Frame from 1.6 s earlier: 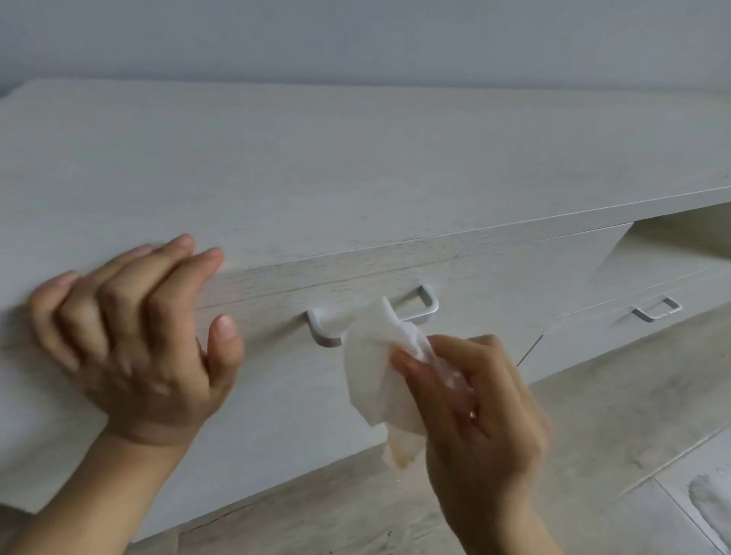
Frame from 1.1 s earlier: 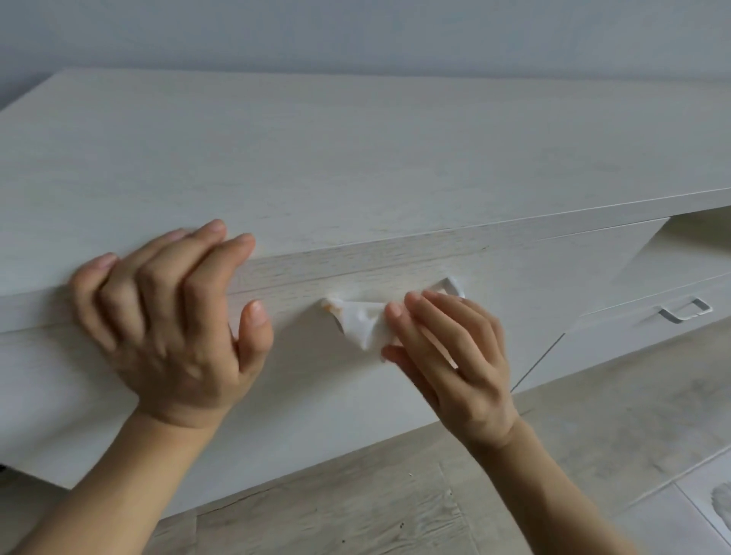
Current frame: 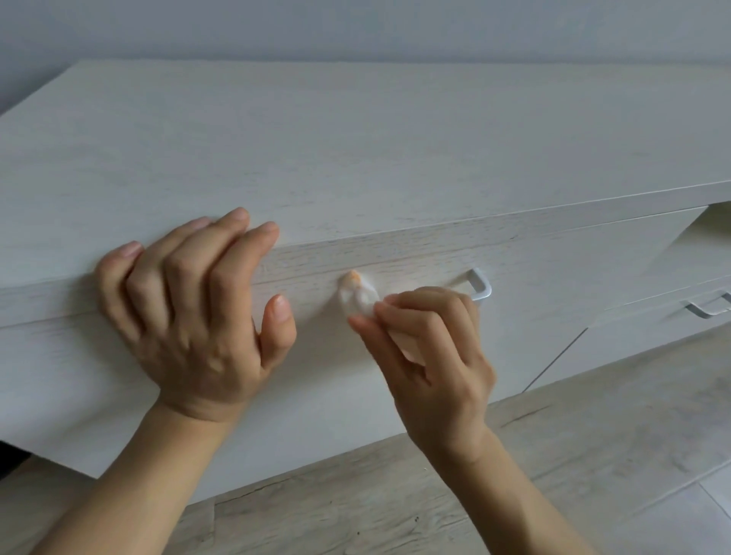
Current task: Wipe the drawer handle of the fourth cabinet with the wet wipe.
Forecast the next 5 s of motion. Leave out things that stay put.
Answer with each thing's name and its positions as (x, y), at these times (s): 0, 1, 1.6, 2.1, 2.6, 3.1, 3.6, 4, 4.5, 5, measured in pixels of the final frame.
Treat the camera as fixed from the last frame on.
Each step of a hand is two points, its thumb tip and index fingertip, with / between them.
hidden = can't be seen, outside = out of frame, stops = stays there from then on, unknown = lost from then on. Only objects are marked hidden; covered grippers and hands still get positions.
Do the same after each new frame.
stained white wet wipe: (365, 300) (453, 362) (410, 354) (432, 404) (451, 458) (433, 321) (404, 325) (413, 317) (406, 316) (405, 315)
left hand: (273, 282)/(255, 221) (323, 299)/(293, 224) (332, 289)/(390, 315) (352, 260)/(345, 330) (399, 401)/(410, 379) (372, 284)/(339, 310) (267, 278)/(247, 226) (275, 283)/(254, 225) stops
right hand: (363, 301)/(381, 306) (427, 342)/(476, 348) (508, 381)/(492, 381) (488, 361)/(491, 400) (471, 469)/(456, 402) (494, 267)/(512, 274) (390, 319)/(406, 280) (385, 313)/(433, 291) (351, 307)/(410, 302) (350, 292)/(405, 308)

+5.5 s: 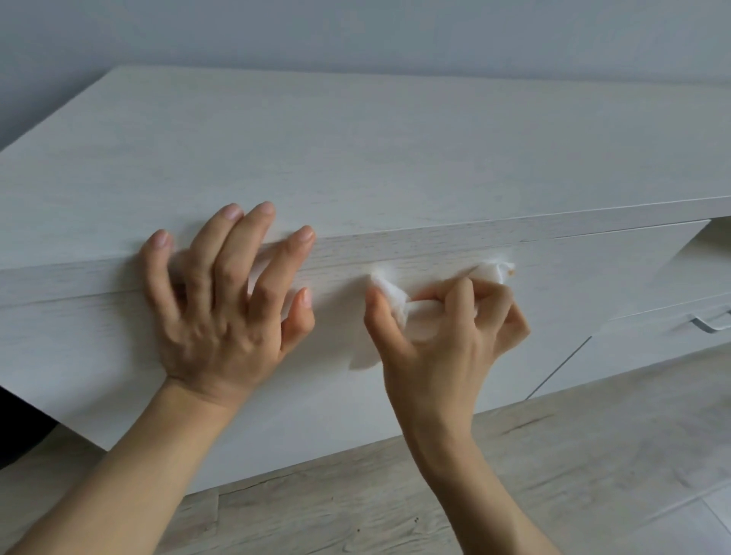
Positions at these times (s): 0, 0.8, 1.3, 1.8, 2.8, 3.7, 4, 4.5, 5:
stained white wet wipe: (423, 309) (424, 317) (421, 314) (423, 318) (421, 308) (422, 317) (405, 317) (399, 322) (411, 300)
right hand: (371, 285)/(412, 304) (391, 306)/(416, 297) (430, 297)/(448, 262) (459, 293)/(487, 265) (378, 303)/(418, 276) (454, 302)/(489, 273) (396, 314)/(420, 279) (397, 305)/(400, 280) (429, 303)/(424, 286)

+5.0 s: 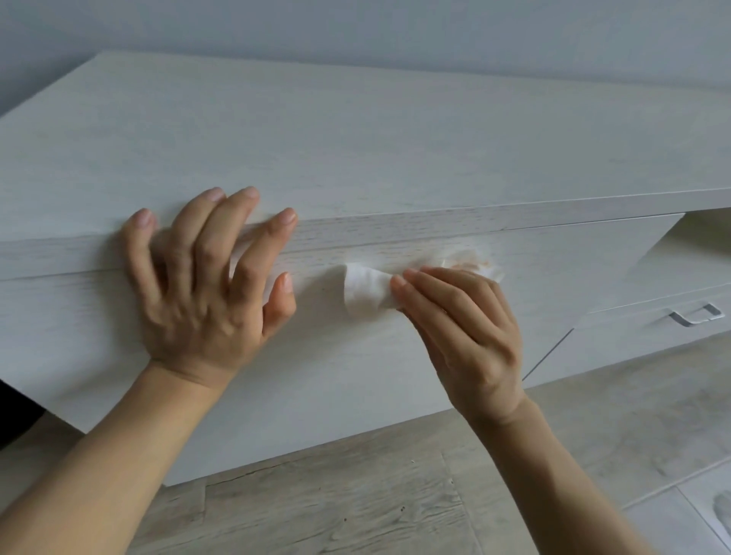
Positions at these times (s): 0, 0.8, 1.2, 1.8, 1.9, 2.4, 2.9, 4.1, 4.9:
stained white wet wipe: (394, 286) (423, 300) (386, 288) (387, 290) (390, 294) (388, 289) (379, 292) (410, 306) (406, 296)
right hand: (412, 290)/(407, 272) (475, 250)/(469, 212) (382, 295)/(396, 258) (362, 259)/(383, 279) (370, 279)/(387, 277) (367, 266)/(385, 282) (366, 254)/(387, 289) (362, 303)/(461, 266) (365, 274)/(471, 244)

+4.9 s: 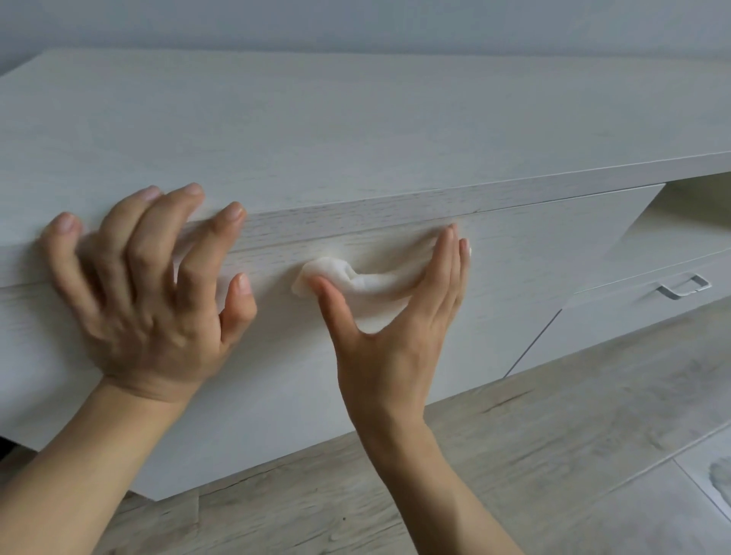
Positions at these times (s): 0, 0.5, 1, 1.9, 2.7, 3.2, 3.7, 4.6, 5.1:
right hand: (328, 268)/(444, 228) (338, 272)/(446, 235) (323, 269)/(449, 232) (320, 269)/(390, 267) (324, 264)/(391, 257) (334, 278)/(405, 255) (317, 269)/(450, 225) (382, 313)/(447, 242) (387, 296)/(445, 242)

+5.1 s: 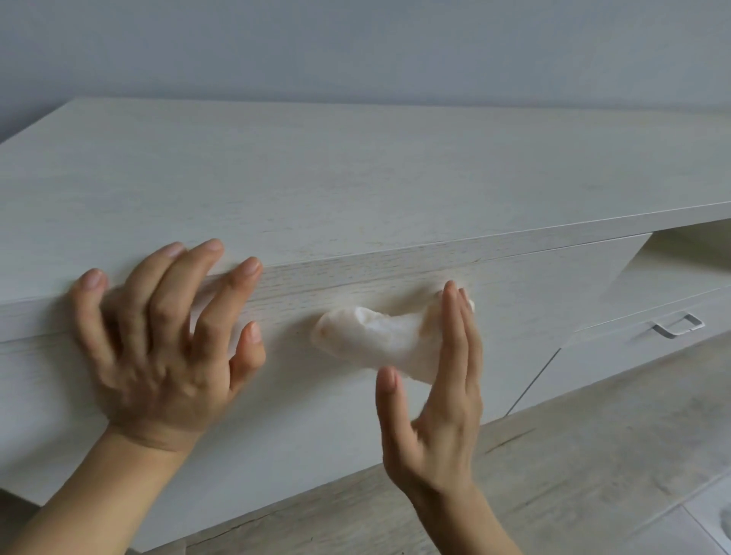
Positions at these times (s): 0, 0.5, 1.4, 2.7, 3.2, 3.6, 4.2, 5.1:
stained white wet wipe: (388, 338) (383, 339) (383, 334) outside outside outside (694, 314) (681, 325)
left hand: (246, 307)/(240, 248) (248, 311)/(240, 254) (248, 307)/(238, 247) (657, 390)/(633, 368) (641, 328)/(605, 307) (632, 318)/(604, 300) (631, 318)/(604, 294) (635, 314)/(610, 292)
right hand: (394, 346)/(448, 290) (328, 328)/(460, 294) (348, 336)/(366, 317) outside outside outside (706, 324)/(692, 314) (665, 334)/(686, 315)

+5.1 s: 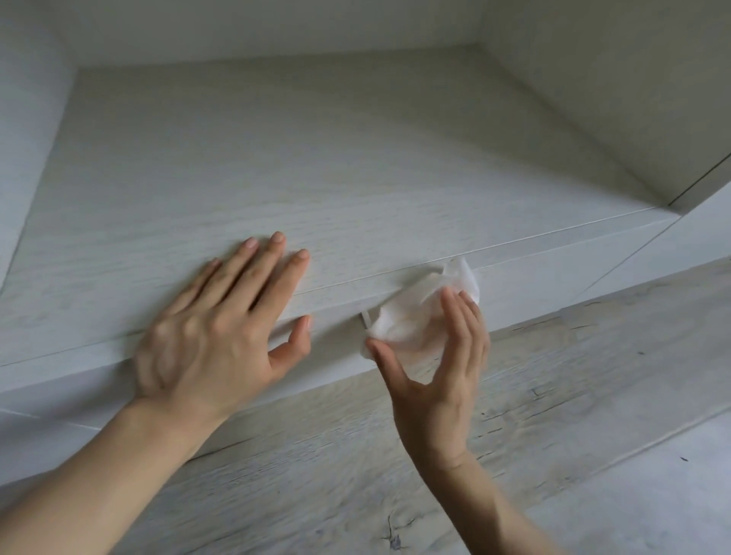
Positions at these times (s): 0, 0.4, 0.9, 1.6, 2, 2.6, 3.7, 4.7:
stained white wet wipe: (418, 315) (405, 328) (403, 323) (399, 323) (399, 330) (408, 327) (410, 327) (407, 333)
right hand: (374, 334)/(443, 292) (368, 329)/(409, 311) (363, 304)/(464, 278) (360, 306)/(469, 272) (385, 324)/(453, 273) (354, 332)/(468, 281) (369, 336)/(475, 272) (374, 328)/(461, 286)

